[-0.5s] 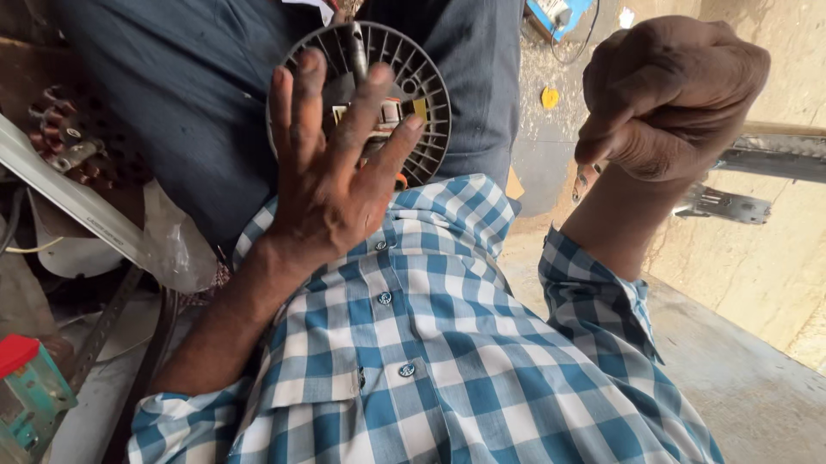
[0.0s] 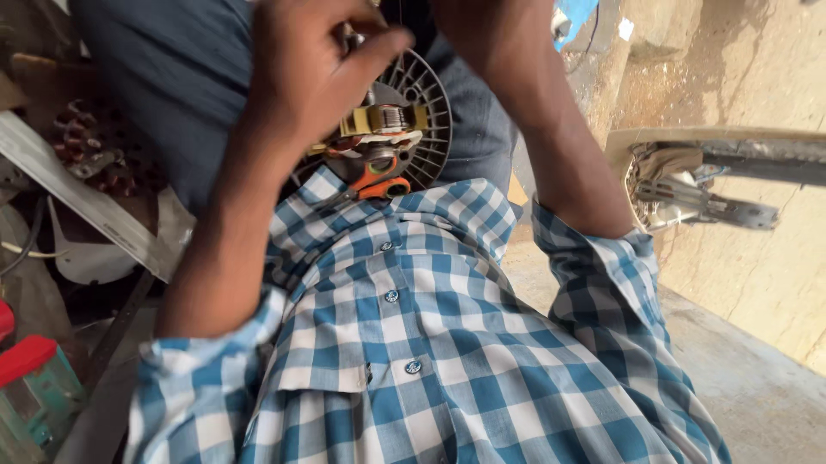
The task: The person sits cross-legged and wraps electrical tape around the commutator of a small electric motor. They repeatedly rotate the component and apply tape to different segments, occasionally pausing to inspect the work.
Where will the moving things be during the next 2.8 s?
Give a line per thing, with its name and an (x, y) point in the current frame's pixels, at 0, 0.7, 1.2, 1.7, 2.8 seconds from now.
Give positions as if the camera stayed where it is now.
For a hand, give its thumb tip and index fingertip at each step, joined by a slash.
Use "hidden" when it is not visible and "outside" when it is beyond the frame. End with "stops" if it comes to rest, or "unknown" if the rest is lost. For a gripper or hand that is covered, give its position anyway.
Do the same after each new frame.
thin copper wire: (400, 18) (391, 43) (457, 116) (425, 176) (447, 41)
left hand: (396, 48)/(373, 46) (400, 67)/(376, 47) (379, 140)/(381, 136) (352, 90)/(352, 90) (355, 71)/(380, 70)
right hand: (423, 17)/(426, 8) (402, 32)/(402, 21) (481, 118)/(491, 107) (441, 225)/(428, 214) (428, 157)/(430, 143)

